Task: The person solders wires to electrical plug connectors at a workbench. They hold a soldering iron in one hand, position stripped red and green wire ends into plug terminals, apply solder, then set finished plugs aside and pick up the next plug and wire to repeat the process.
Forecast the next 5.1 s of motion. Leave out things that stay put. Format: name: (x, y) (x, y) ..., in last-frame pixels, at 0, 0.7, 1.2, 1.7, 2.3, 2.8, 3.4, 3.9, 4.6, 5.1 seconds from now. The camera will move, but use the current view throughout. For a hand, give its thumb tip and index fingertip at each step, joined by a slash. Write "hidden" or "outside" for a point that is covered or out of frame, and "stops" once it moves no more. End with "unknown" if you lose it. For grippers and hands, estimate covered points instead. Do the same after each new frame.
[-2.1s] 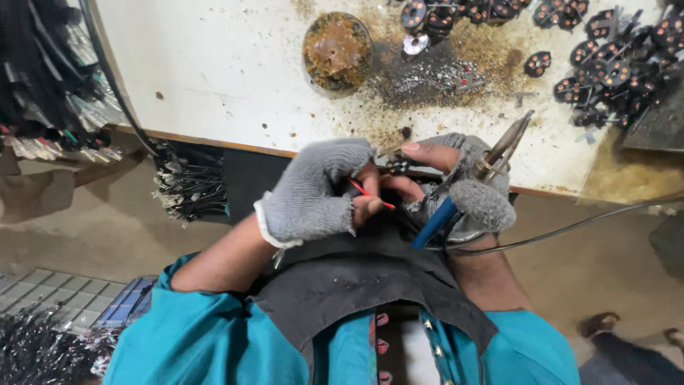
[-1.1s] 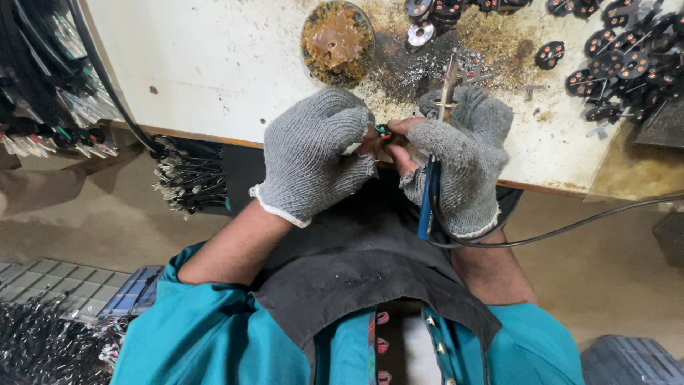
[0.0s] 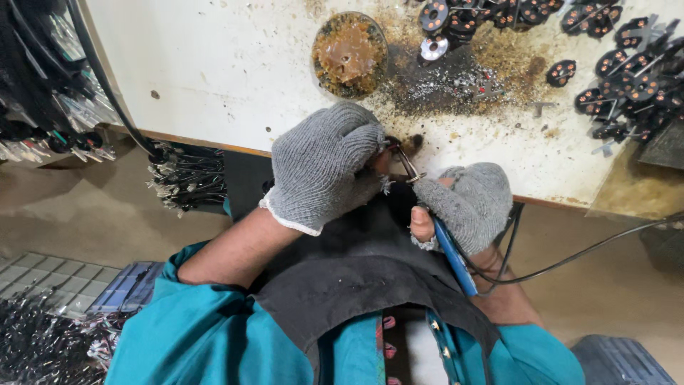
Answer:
blue-handled soldering iron: (431, 212) (427, 213) (433, 216) (426, 216) (433, 217) (614, 106) (469, 158) (445, 195) (439, 184) (432, 192)
black cable with red and green wires: (383, 144) (383, 147) (383, 147) (382, 147) (384, 146) (385, 151) (385, 151) (386, 152) (354, 164) (333, 172)
round black plug connector: (560, 73) (560, 73) (560, 73) (560, 73) (560, 73) (557, 79) (435, 123) (420, 145) (424, 139) (424, 139)
left hand: (383, 160)/(380, 138) (384, 159)/(381, 137) (383, 164)/(378, 135) (383, 158)/(379, 137) (380, 161)/(378, 136) (381, 163)/(373, 152) (383, 159)/(375, 151) (383, 158)/(377, 149) (381, 167)/(371, 157) (332, 182)/(333, 153)
right hand: (410, 208)/(418, 192) (405, 207)/(412, 190) (411, 212)/(421, 191) (406, 213)/(410, 194) (409, 207)/(418, 189) (566, 93)/(635, 76) (432, 137)/(447, 130) (418, 153)/(427, 167) (409, 162)/(400, 144) (400, 166)/(394, 157)

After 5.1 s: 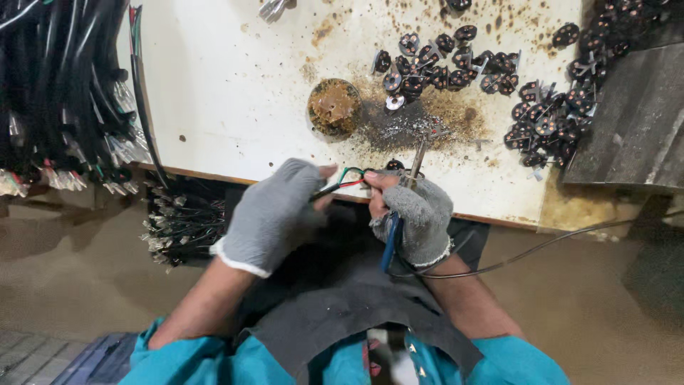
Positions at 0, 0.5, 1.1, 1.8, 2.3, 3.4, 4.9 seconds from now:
blue-handled soldering iron: (403, 203) (402, 203) (412, 193) (477, 221) (458, 225) (452, 216) (454, 204)
round black plug connector: (394, 167) (389, 168) (382, 168) stops
black cable with red and green wires: hidden hidden (126, 123) (355, 221) (380, 223) (364, 204) (357, 213)
left hand: (323, 201)/(324, 177) (433, 129)/(471, 59) (162, 119)/(124, 108) (338, 239)/(339, 219) (379, 228)/(374, 221) (375, 212)/(370, 202) (365, 222)/(358, 204)
right hand: (377, 185)/(371, 175) (390, 188)/(390, 182) (392, 181)/(392, 176) (387, 234)/(395, 207) (395, 242)/(391, 218) (397, 223)/(397, 214) (399, 205)/(399, 209)

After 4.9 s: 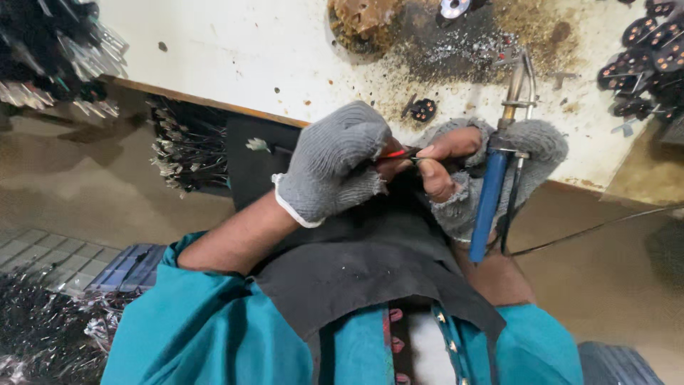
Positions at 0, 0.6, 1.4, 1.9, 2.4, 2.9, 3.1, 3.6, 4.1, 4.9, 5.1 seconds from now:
blue-handled soldering iron: (498, 155) (500, 132) (487, 149) (469, 193) (452, 197) (437, 196) (441, 196) (451, 195) (438, 200) (458, 183) (453, 182)
black cable with red and green wires: (379, 159) (295, 39) (373, 120) (393, 123) (397, 121) (400, 121) stops
left hand: (390, 174)/(384, 152) (319, 48)/(301, 41) (386, 131)/(374, 120) (395, 141)/(390, 118) (398, 141)/(395, 110) (400, 137)/(403, 103) (401, 135)/(399, 106) (399, 140)/(402, 102) (401, 135)/(399, 106) (398, 137)/(399, 110) (397, 140)/(397, 111)
right hand: (430, 151)/(429, 155) (437, 117)/(457, 102) (418, 161)/(449, 140) (434, 189)/(454, 171) (428, 191)/(442, 176) (419, 177)/(428, 202) (420, 176)/(427, 202) (428, 190)/(439, 172) (420, 189)/(430, 194) (436, 167)/(448, 155) (429, 170)/(441, 161)

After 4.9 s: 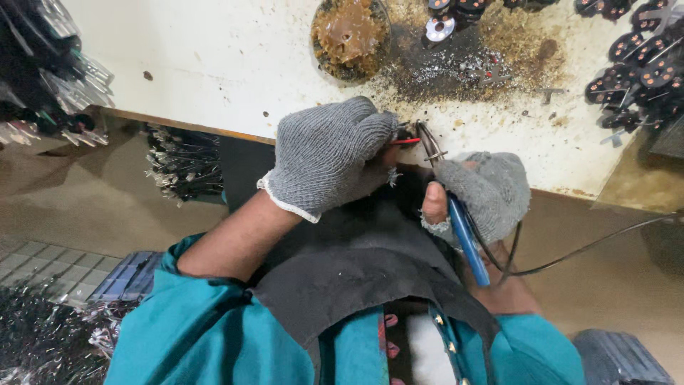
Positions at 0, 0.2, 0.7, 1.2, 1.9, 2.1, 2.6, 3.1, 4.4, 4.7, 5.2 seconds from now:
blue-handled soldering iron: (451, 199) (446, 199) (497, 152) (495, 151) (492, 171) (488, 169) (510, 172) (500, 155) (447, 150) stops
round black plug connector: (405, 133) (405, 133) (407, 133) (406, 135) (413, 126) (406, 135) (295, 79) (279, 1) (395, 134) (394, 128) (396, 128)
black cable with red and green wires: (392, 142) (393, 142) (398, 144) (400, 147) (394, 150) (386, 153) (290, 109) (273, 60) (383, 140) (384, 133) (388, 132)
left hand: (389, 157)/(388, 131) (388, 159)/(387, 133) (391, 154)/(391, 132) (394, 154)/(396, 134) (391, 186)/(389, 170) (387, 193)/(391, 167) (330, 119)/(308, 129) (307, 71)/(288, 68) (376, 162)/(373, 148) (386, 155)/(378, 132) (387, 144)/(379, 140)
right hand: (429, 183)/(440, 171) (421, 187)/(432, 178) (432, 147)/(447, 131) (427, 150)/(491, 135) (419, 178)/(430, 174) (416, 182)/(427, 173) (435, 159)/(446, 156) (432, 135)/(439, 136) (404, 145)/(411, 135) (404, 144)/(415, 127) (405, 144)/(412, 122)

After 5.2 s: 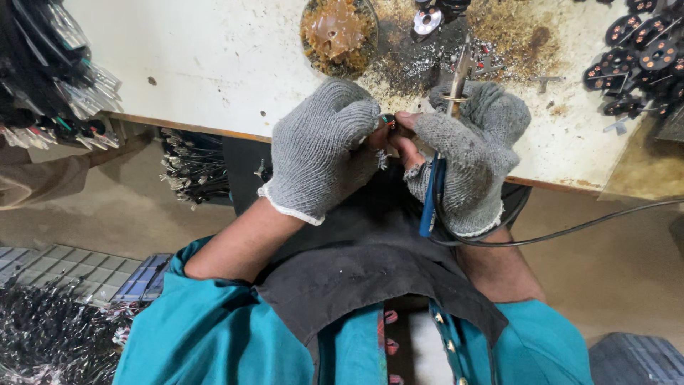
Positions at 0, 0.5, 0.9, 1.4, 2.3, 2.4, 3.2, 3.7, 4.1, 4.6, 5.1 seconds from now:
blue-handled soldering iron: (444, 139) (435, 202) (422, 193) (422, 193) (425, 196) (427, 198) (427, 197) (486, 162) (478, 134) (480, 139) (453, 141)
right hand: (400, 138)/(404, 116) (407, 184)/(413, 168) (403, 187)/(408, 182) (406, 181)/(414, 175) (410, 178)/(418, 177) (410, 185)/(415, 178) (407, 194)/(414, 177) (433, 165)/(464, 142) (424, 129)/(435, 111) (417, 134)/(450, 112) (410, 131)/(434, 116)

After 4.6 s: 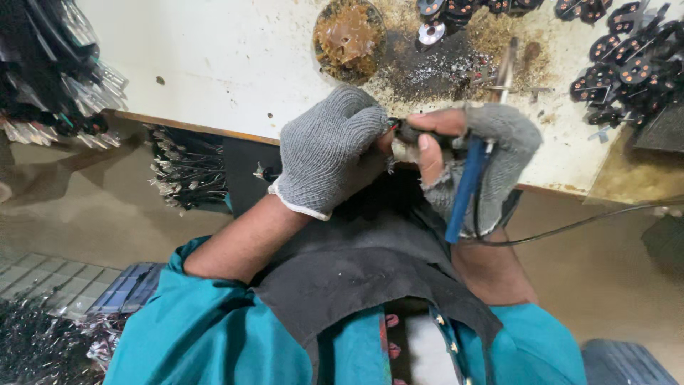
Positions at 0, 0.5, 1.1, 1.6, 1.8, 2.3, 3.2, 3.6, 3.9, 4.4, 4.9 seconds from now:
blue-handled soldering iron: (482, 141) (457, 143) (481, 144) (496, 148) (459, 146) (472, 146) (474, 154) (489, 156) (491, 157) (490, 153) (487, 153)
round black plug connector: (395, 125) (394, 126) (396, 124) (396, 126) (394, 128) (392, 128) (397, 132) (407, 138) stops
black cable with red and green wires: (387, 129) (387, 128) (388, 127) (386, 129) (386, 132) (356, 132) (398, 164) (412, 172) stops
left hand: (388, 138)/(375, 137) (386, 139)/(377, 130) (388, 140)/(380, 125) (383, 141)/(381, 125) (378, 160)/(381, 123) (367, 147)/(374, 109) (383, 206)/(395, 172) (390, 216)/(433, 176) (387, 218)/(435, 178) (385, 219)/(438, 172) (381, 220)/(429, 179)
right hand: (422, 137)/(455, 116) (415, 134)/(441, 119) (420, 132)/(426, 124) (422, 134)/(434, 117) (396, 151)/(415, 117) (400, 149)/(442, 125) (408, 151)/(416, 128) (416, 152)/(460, 130) (429, 156)/(490, 143) (421, 151)/(459, 129) (421, 157)/(481, 134)

